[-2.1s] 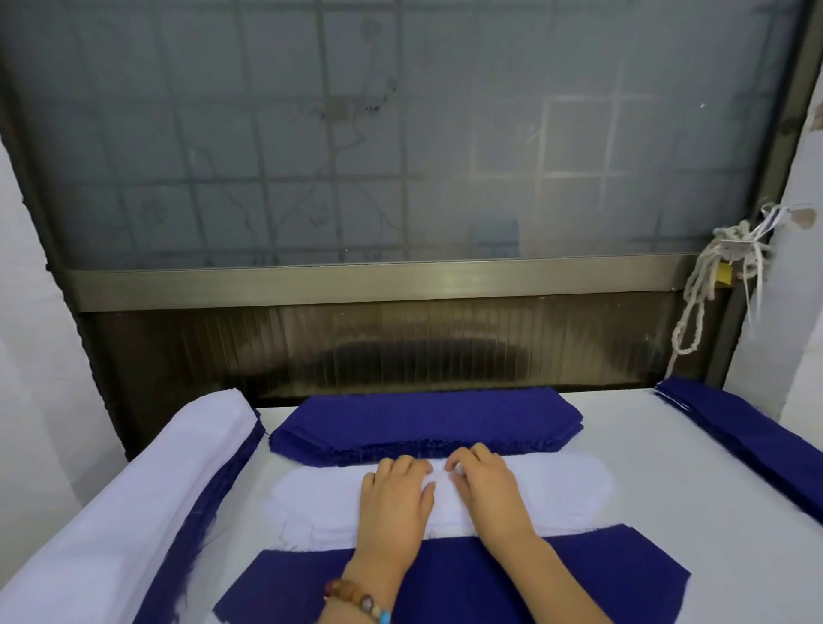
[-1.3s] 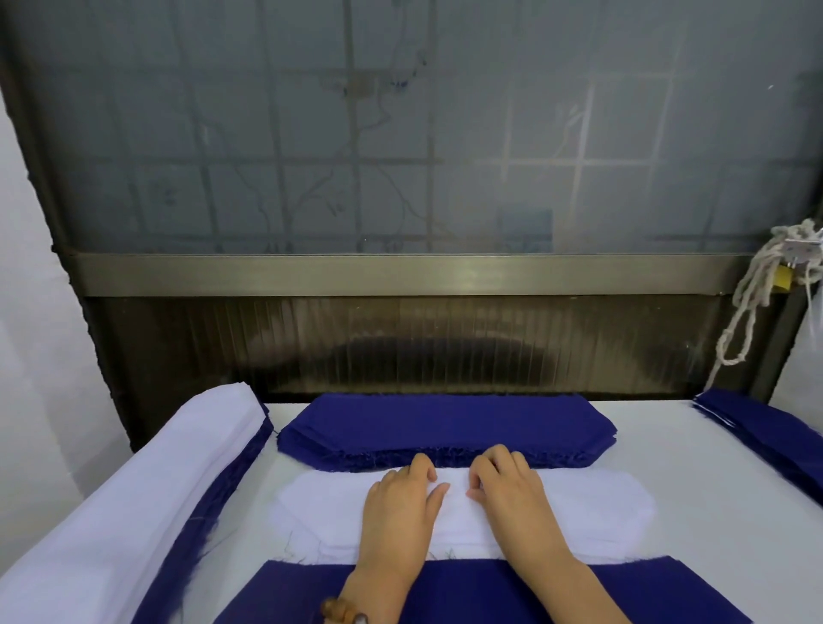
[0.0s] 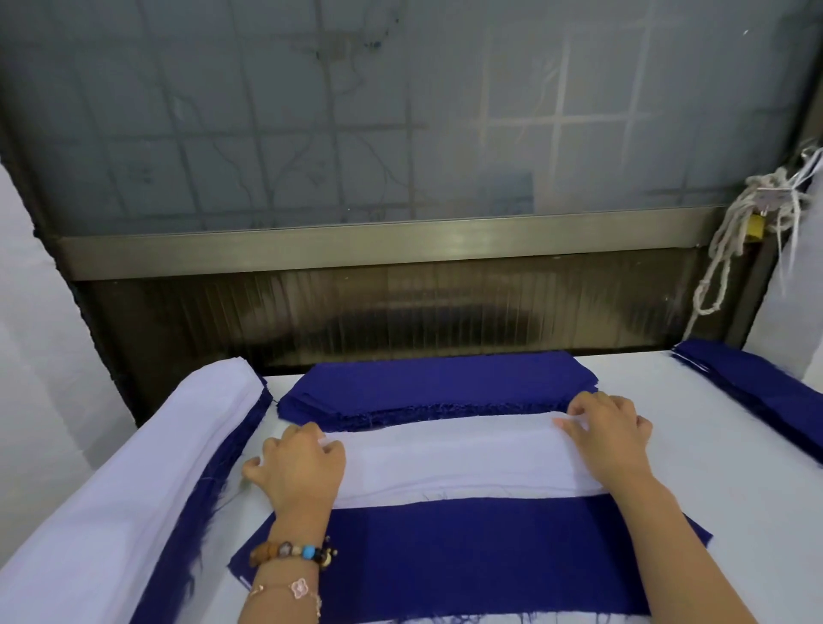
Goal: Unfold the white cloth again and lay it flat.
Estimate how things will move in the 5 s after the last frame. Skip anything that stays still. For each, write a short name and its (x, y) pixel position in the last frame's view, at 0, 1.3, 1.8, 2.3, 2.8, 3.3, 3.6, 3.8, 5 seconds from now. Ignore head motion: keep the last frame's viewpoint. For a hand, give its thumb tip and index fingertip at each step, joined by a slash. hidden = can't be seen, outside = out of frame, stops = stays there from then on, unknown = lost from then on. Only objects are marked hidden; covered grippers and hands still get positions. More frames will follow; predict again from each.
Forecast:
thin white cloth piece: (450, 458) (457, 501) (463, 529) (465, 540) (464, 541) (465, 543) stops
left hand: (322, 445)/(325, 447) (277, 483)/(278, 485) (275, 506)/(273, 501) (280, 515)/(262, 498) (270, 527)/(265, 501) (347, 543)/(337, 547) (351, 530)/(340, 534) (399, 455)/(400, 449) (445, 431)/(438, 438)
right hand: (562, 412)/(570, 417) (623, 472)/(636, 460) (653, 490)/(661, 510) (654, 502)/(657, 502) (682, 522)/(667, 494) (592, 524)/(596, 533) (586, 497)/(592, 509) (519, 446)/(511, 438) (460, 430)/(458, 429)

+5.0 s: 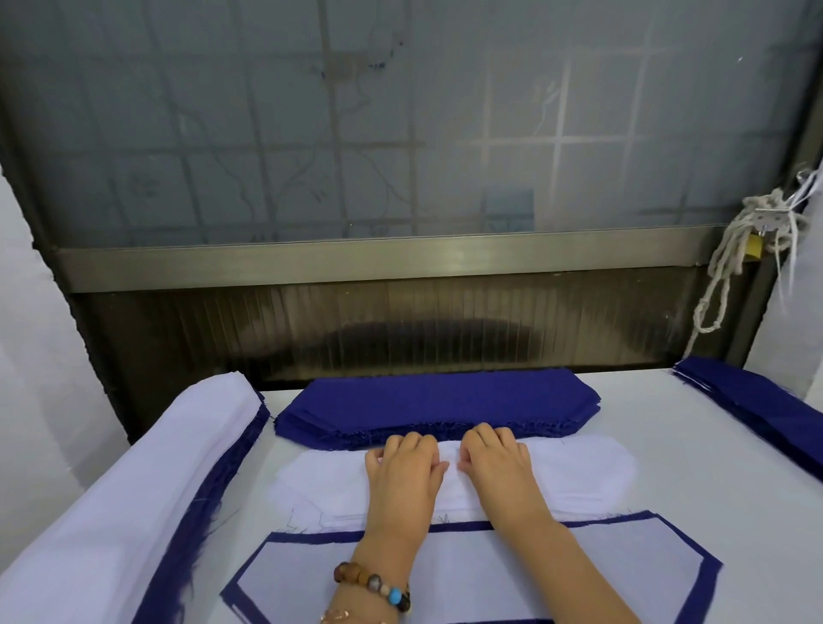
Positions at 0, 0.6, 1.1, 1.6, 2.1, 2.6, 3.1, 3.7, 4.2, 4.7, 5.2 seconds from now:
thin white cloth piece: (454, 480) (456, 479) (453, 477) (454, 475) (450, 473) (459, 524) (460, 564) (462, 563) (464, 568) (470, 556) (470, 556)
left hand: (447, 451)/(440, 458) (426, 459)/(426, 448) (331, 464)/(321, 466) (312, 466)/(299, 461) (307, 441)/(304, 435) (263, 501)/(262, 513) (272, 550)/(257, 525) (252, 564)/(267, 526) (350, 587)/(345, 578) (360, 532)/(343, 553) (406, 408)/(407, 395)
right hand: (461, 449)/(459, 448) (481, 443)/(475, 431) (574, 447)/(575, 441) (607, 452)/(615, 446) (601, 451)/(591, 416) (652, 487)/(646, 481) (663, 535)/(656, 511) (688, 544)/(667, 512) (596, 552)/(601, 559) (571, 493)/(594, 523) (462, 406)/(452, 394)

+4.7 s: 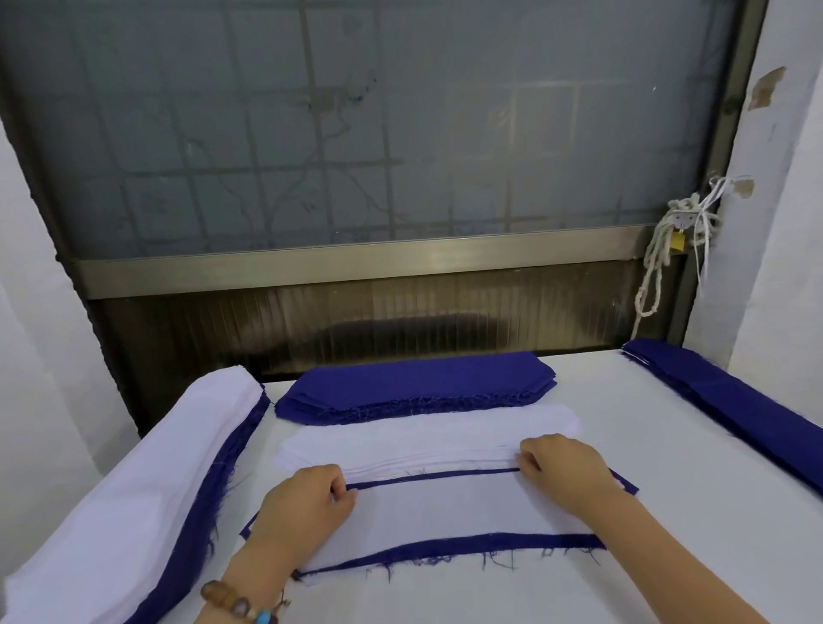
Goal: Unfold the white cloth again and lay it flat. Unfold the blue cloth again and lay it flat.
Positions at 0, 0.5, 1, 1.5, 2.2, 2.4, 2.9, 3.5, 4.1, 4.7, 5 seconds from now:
dark blue cloth piece: (417, 382) (417, 382) (417, 382) (413, 385) (414, 384) (414, 386) (415, 384) (419, 387) (422, 385) (437, 448) (441, 495)
left hand: (352, 484)/(339, 501) (389, 389)/(390, 378) (382, 361)/(377, 376) (384, 370)/(381, 357) (378, 363)/(378, 365) (381, 367)/(380, 362) (382, 363)/(380, 366) (317, 371)/(311, 379) (313, 372)/(309, 379) (289, 431)/(288, 450) (276, 482)/(273, 499)
right hand: (524, 446)/(541, 467) (437, 385)/(429, 376) (423, 363)/(431, 355) (427, 363)/(429, 354) (426, 363)/(431, 367) (428, 363)/(430, 365) (426, 362)/(430, 361) (518, 360)/(537, 358) (523, 361)/(534, 362) (577, 412)/(581, 433) (591, 452)/(601, 472)

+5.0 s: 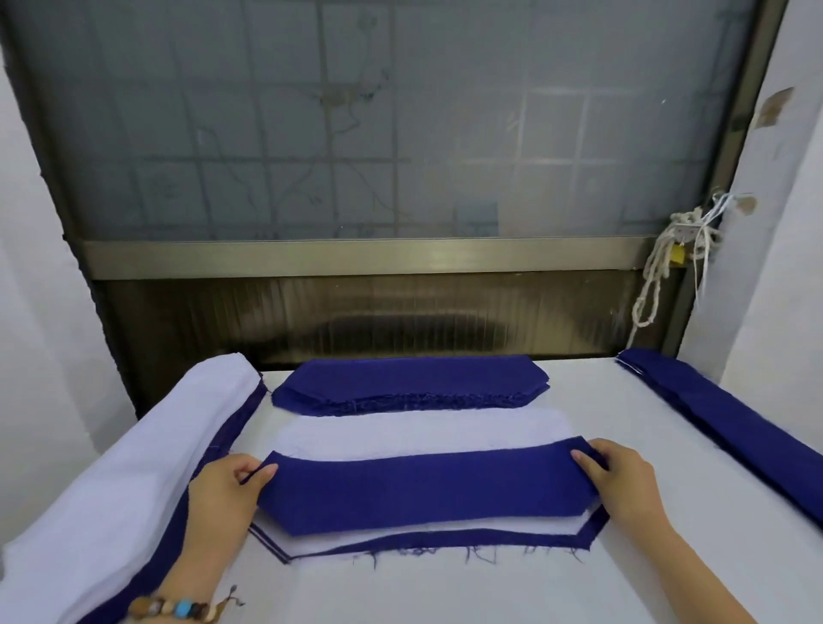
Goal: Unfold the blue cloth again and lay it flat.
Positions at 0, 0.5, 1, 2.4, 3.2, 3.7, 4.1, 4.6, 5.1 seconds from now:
dark blue cloth piece: (430, 489) (429, 508) (427, 509) (434, 521) stops
left hand: (270, 466)/(267, 483) (270, 480)/(267, 475) (264, 487)/(267, 478) (321, 484)/(308, 494) (398, 357)/(388, 365) (400, 363)/(391, 355) (395, 359)/(388, 361) (390, 359)/(388, 362) (330, 366)/(319, 369)
right hand: (578, 455)/(587, 475) (575, 469)/(576, 461) (586, 476)/(575, 462) (536, 457)/(548, 469) (422, 362)/(423, 355) (423, 360)/(428, 357) (427, 359)/(430, 358) (429, 360)/(432, 363) (503, 361)/(515, 357)

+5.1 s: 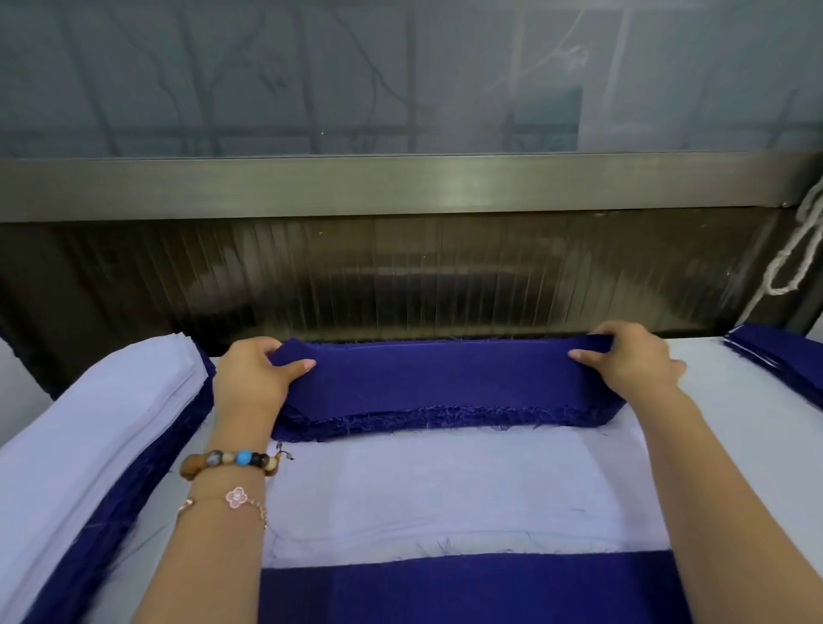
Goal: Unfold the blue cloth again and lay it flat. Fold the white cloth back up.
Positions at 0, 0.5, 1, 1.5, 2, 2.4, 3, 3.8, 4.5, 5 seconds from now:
dark blue cloth piece: (441, 377) (446, 376) (458, 376) (484, 598) outside outside outside stops
left hand: (312, 356)/(296, 361) (291, 351)/(280, 359) (254, 338)/(245, 344) (197, 564)/(183, 589) (191, 594)/(167, 584) outside/(180, 617) outside/(230, 582) (334, 551)/(303, 618) (447, 452)/(441, 439) (447, 445)/(439, 452)
right hand: (571, 347)/(589, 341) (594, 350)/(614, 356) (655, 345)/(662, 335) (731, 532)/(747, 524) (746, 557)/(762, 560) (767, 590)/(765, 541) (784, 589)/(761, 546) (596, 525)/(632, 578) (460, 449)/(463, 430) (457, 447)/(464, 442)

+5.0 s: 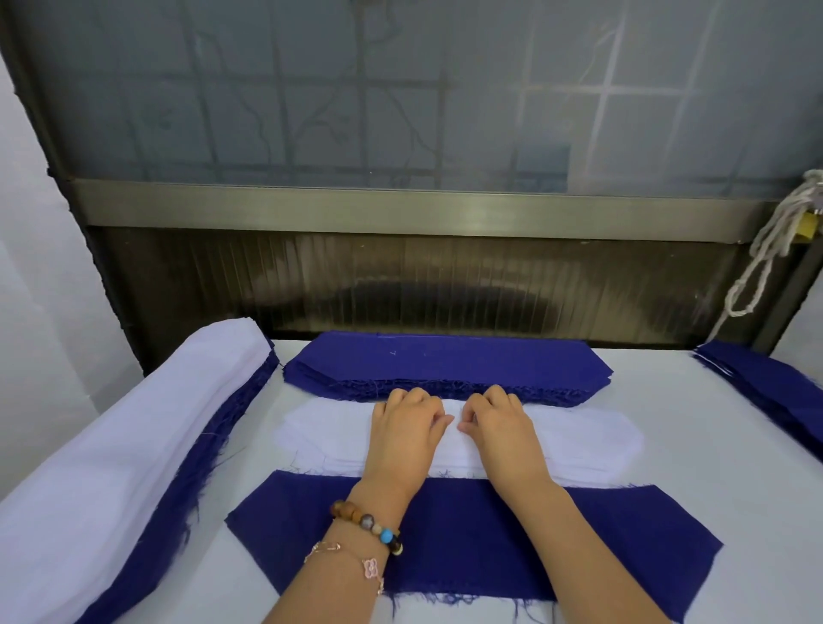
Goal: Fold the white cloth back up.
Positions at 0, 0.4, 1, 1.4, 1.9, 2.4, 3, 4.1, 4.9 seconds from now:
thin white cloth piece: (458, 440) (457, 440) (459, 437) (458, 437) (457, 435) (455, 419) (464, 492) (468, 537) (470, 542)
left hand: (450, 407)/(444, 413) (450, 416)/(446, 393) (411, 410)/(406, 407) (329, 409)/(330, 409) (309, 408)/(305, 408) (295, 393)/(295, 386) (261, 458)/(264, 462) (260, 488)/(261, 500) (327, 490)/(328, 483)
right hand: (458, 412)/(464, 410) (459, 412)/(461, 406) (501, 415)/(511, 402) (587, 417)/(599, 414) (612, 399)/(633, 396) (635, 395)/(636, 397) (669, 451)/(665, 452) (685, 518)/(676, 493) (631, 490)/(625, 482)

